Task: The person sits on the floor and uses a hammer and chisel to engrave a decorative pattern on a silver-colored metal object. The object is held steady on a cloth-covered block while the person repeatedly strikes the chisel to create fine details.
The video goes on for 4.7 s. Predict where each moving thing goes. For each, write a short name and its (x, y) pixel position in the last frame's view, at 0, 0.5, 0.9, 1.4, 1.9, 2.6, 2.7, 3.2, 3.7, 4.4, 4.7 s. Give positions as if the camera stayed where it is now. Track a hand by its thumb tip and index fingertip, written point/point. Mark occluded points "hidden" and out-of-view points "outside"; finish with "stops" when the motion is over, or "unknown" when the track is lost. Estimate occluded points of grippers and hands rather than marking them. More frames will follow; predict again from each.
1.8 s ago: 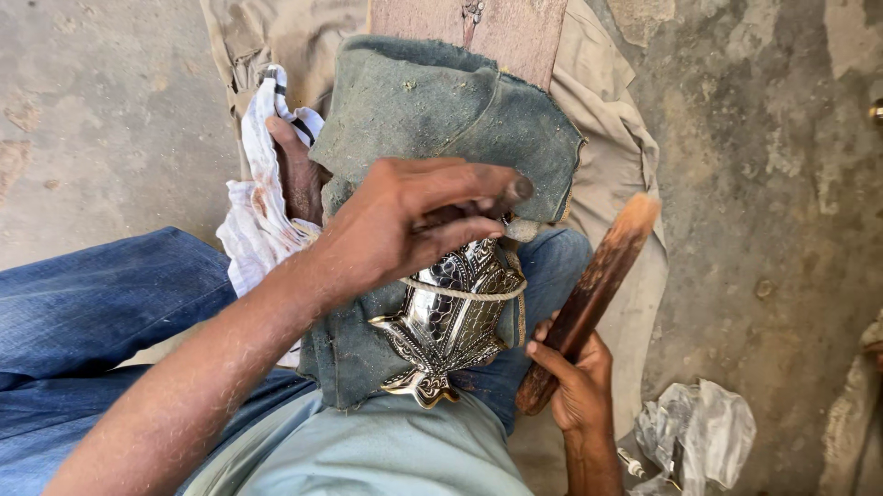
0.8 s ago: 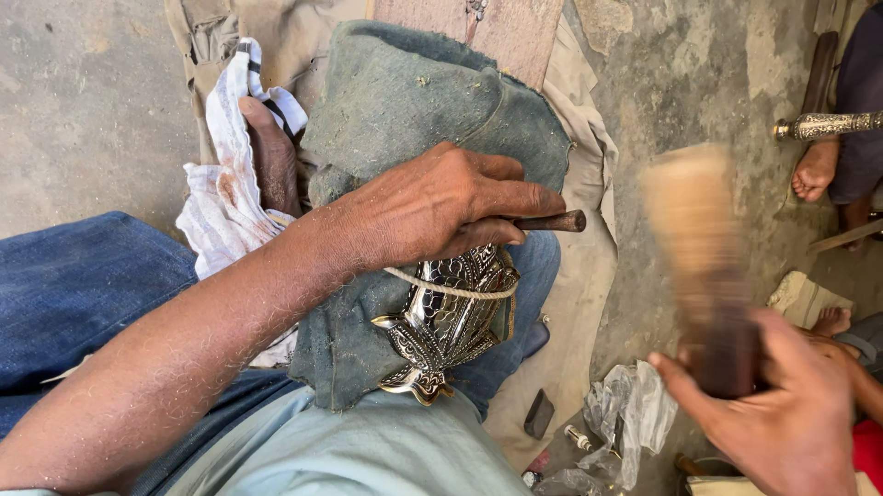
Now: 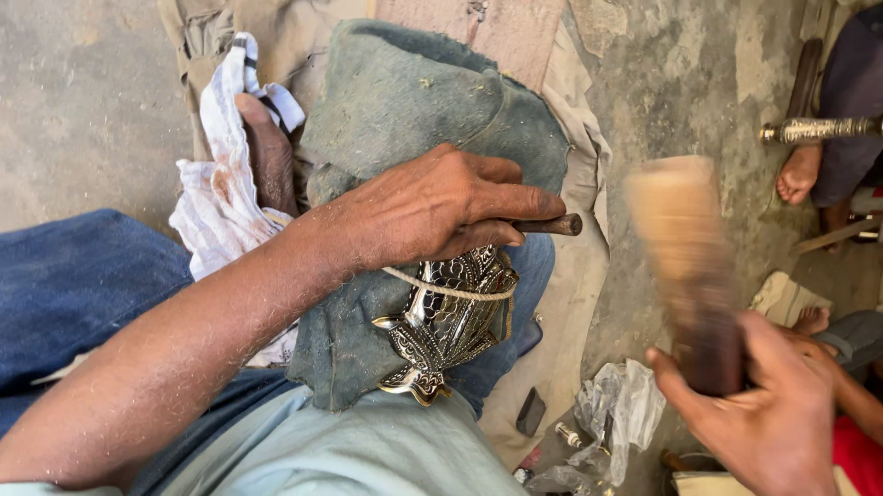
wooden mallet stick: (693, 282) (818, 297) (710, 291) (766, 287) (804, 292) (835, 304) (801, 231) (811, 256) (809, 313) (609, 237) (532, 277)
metal chisel: (531, 225) (527, 223) (523, 223) (524, 220) (515, 187) (521, 206) (521, 204) (520, 191) (518, 198) (471, 211) (338, 222)
left hand: (520, 250)/(572, 209) (520, 249)/(562, 210) (522, 243)/(563, 207) (521, 241)/(560, 201) (524, 216)/(541, 165) (516, 231)/(538, 181) (515, 230)/(539, 179) (513, 220)/(535, 166) (511, 226)/(535, 170) (511, 226)/(528, 171) (373, 259)/(355, 212)
right hand: (664, 367)/(691, 337) (670, 353)/(706, 332) (674, 347)/(710, 326) (684, 359)/(710, 342) (676, 350)/(706, 324) (723, 311)/(747, 291) (726, 328)/(741, 269) (723, 312)/(739, 314) (760, 290)/(780, 302) (627, 298)/(656, 241) (501, 289)/(512, 267)

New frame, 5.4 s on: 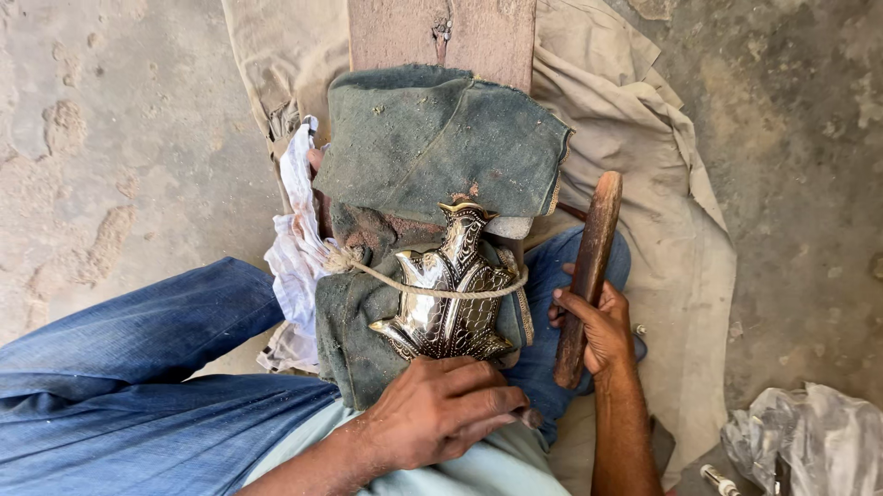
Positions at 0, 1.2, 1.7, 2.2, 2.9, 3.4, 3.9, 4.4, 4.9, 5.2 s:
wooden mallet stick: (588, 278) (582, 278) (585, 275) (677, 302) (647, 324) (649, 339) (637, 331) (718, 301) (710, 260) (753, 232)
metal chisel: (508, 412) (508, 407) (433, 269) (553, 222) (554, 236) (552, 245) (587, 196) (494, 214) (492, 212) (503, 215)
left hand: (512, 424)/(523, 398) (505, 414)/(515, 390) (468, 286)/(459, 271) (538, 242)/(577, 211) (527, 221)/(574, 219) (557, 223)/(570, 237) (538, 215)/(586, 189) (492, 237)/(510, 191) (487, 241)/(513, 183) (493, 242)/(520, 186)
right hand: (555, 293)/(565, 269) (552, 292)/(559, 269) (552, 289)/(559, 266) (592, 335)/(624, 303) (566, 357)/(594, 334) (553, 361)/(576, 355) (572, 339)/(587, 332) (605, 364)/(639, 326) (732, 315)/(752, 274) (735, 312)/(744, 278)

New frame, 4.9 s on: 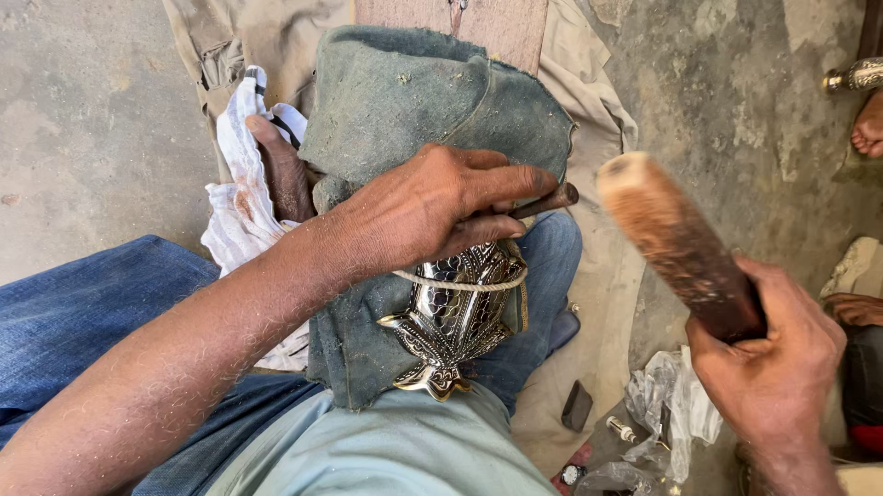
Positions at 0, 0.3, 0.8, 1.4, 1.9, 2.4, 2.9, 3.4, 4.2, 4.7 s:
wooden mallet stick: (687, 259) (730, 238) (681, 254) (683, 260) (683, 252) (682, 267) (839, 345) (797, 293) (765, 289) (682, 279)
metal chisel: (531, 207) (536, 210) (536, 216) (533, 225) (532, 229) (538, 232) (537, 236) (540, 235) (543, 199) (543, 214)
left hand: (523, 238)/(559, 178) (521, 237)/(558, 180) (524, 248)/(569, 198) (518, 254)/(577, 206) (517, 257)/(568, 209) (521, 257)/(579, 216) (522, 260)/(573, 224) (519, 259)/(574, 225) (534, 228)/(558, 179) (533, 236)/(579, 195)
right hand: (701, 306)/(724, 273) (706, 305)/(720, 277) (685, 300)/(712, 259) (696, 301)/(722, 283) (692, 315)/(715, 282) (685, 323)/(706, 296) (699, 326)/(743, 307) (680, 326)/(726, 308) (687, 344)/(719, 301) (655, 354)/(689, 327)

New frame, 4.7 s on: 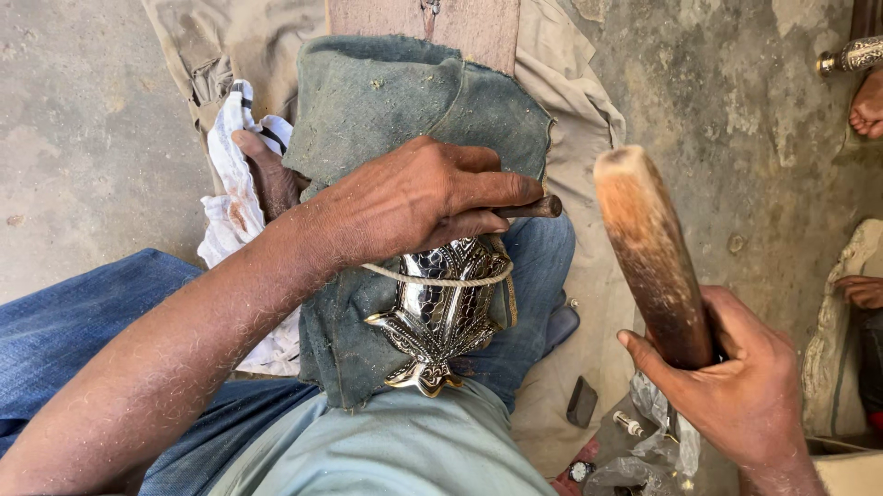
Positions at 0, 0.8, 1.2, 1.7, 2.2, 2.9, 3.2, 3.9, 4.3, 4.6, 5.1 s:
wooden mallet stick: (658, 269) (756, 295) (657, 293) (682, 308) (776, 395) (751, 345) (668, 312) (679, 339) (577, 326) (723, 318) (690, 298)
metal chisel: (513, 209) (512, 217) (507, 224) (511, 231) (517, 234) (518, 234) (516, 237) (521, 240) (522, 213) stops
left hand: (506, 232)/(547, 189) (496, 242)/(550, 204) (490, 244)/(543, 210) (496, 249)/(553, 219) (493, 249)/(549, 225) (494, 248)/(550, 228) (493, 247)/(551, 231) (494, 239)/(544, 230) (509, 238)/(560, 199) (502, 232)/(531, 190) (499, 231)/(545, 196)
right hand: (636, 344)/(667, 316) (625, 337)/(656, 314) (616, 348)/(643, 339) (617, 354)/(643, 349) (639, 339)/(667, 344) (607, 356)/(641, 347) (588, 351)/(615, 340) (571, 336)/(591, 334) (546, 341)/(558, 314) (613, 372)/(665, 324) (602, 350)/(635, 329)

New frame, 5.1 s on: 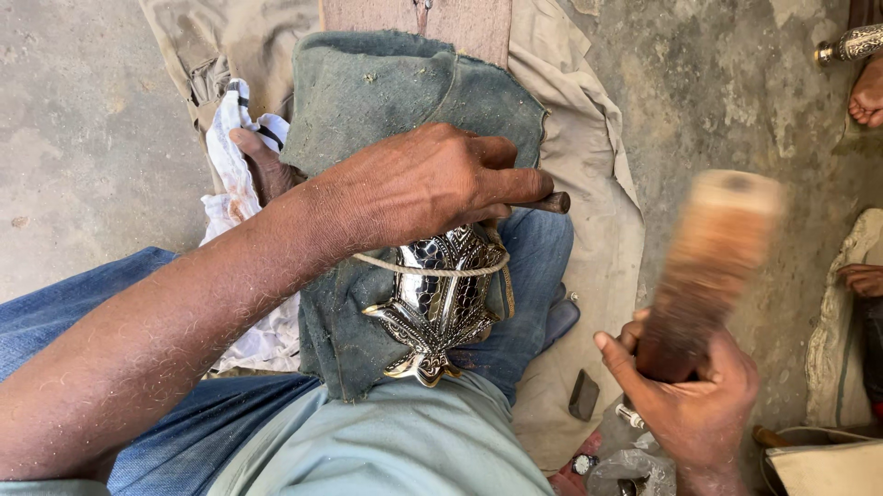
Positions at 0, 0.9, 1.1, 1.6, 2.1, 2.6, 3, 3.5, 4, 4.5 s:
wooden mallet stick: (701, 287) (714, 316) (652, 295) (611, 286) (723, 338) (721, 345) (711, 370) (597, 272) (725, 266) (603, 249)
metal chisel: (526, 203) (530, 215) (529, 214) (522, 219) (529, 222) (529, 221) (529, 222) (535, 197) (551, 200) (544, 202)
left hand: (505, 224)/(549, 188) (505, 215)/(562, 205) (505, 217)/(562, 207) (505, 209)/(557, 205) (506, 212)/(557, 213) (501, 207)/(555, 208) (499, 201)/(554, 208) (527, 213)/(555, 181) (528, 213)/(555, 188) (523, 212)/(560, 191)
right hand: (613, 342)/(646, 319) (604, 331)/(625, 324) (587, 337)/(613, 327) (570, 341)/(597, 334) (586, 331)/(606, 325) (595, 321)/(615, 320) (604, 329)/(630, 331) (553, 314)/(569, 294) (633, 280)/(647, 278) (629, 286)/(641, 257)

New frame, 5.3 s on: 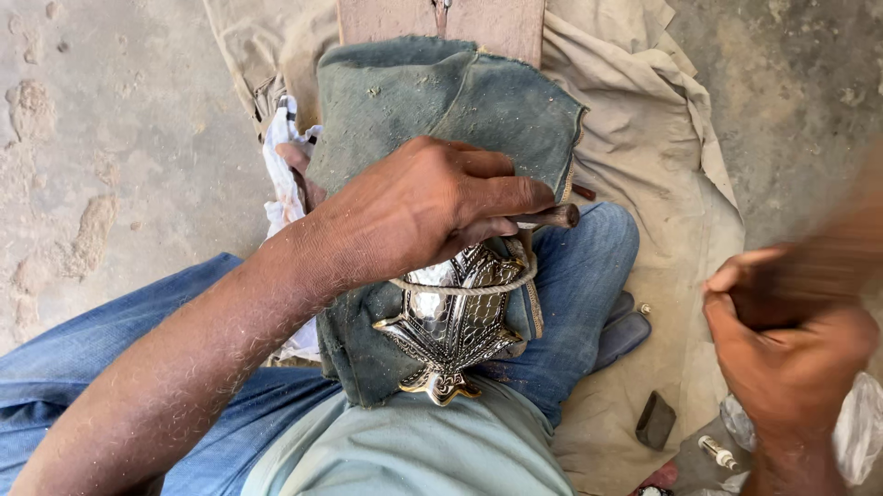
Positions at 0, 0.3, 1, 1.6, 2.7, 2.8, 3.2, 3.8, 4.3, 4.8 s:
wooden mallet stick: (821, 269) (812, 305) (818, 186) (844, 268) hidden hidden (556, 336) (608, 361) outside (872, 399)
metal chisel: (533, 218) (528, 217) (505, 207) (508, 210) (442, 343) (439, 348) (413, 370) (349, 343) (243, 297) hidden
engraved silver metal ornament: (455, 299) (455, 299) (455, 299) (455, 299) (445, 246) (443, 245) (456, 277) (389, 299) stops
left hand: (512, 241)/(547, 196) (511, 243)/(546, 198) (500, 231)/(523, 183) (497, 241)/(516, 190) (419, 354)/(436, 326) (415, 352)/(434, 318) (401, 363)/(427, 318) (364, 350)/(378, 308) (253, 258)/(253, 225) (358, 164)/(359, 141)
right hand: (711, 272)/(722, 265) (722, 268)/(766, 257) (707, 252)/(735, 227) (757, 239)/(808, 215) (511, 358)/(521, 322) (526, 354)/(538, 325) (530, 353)/(563, 297) (621, 366)/(618, 311) outside/(738, 483) outside

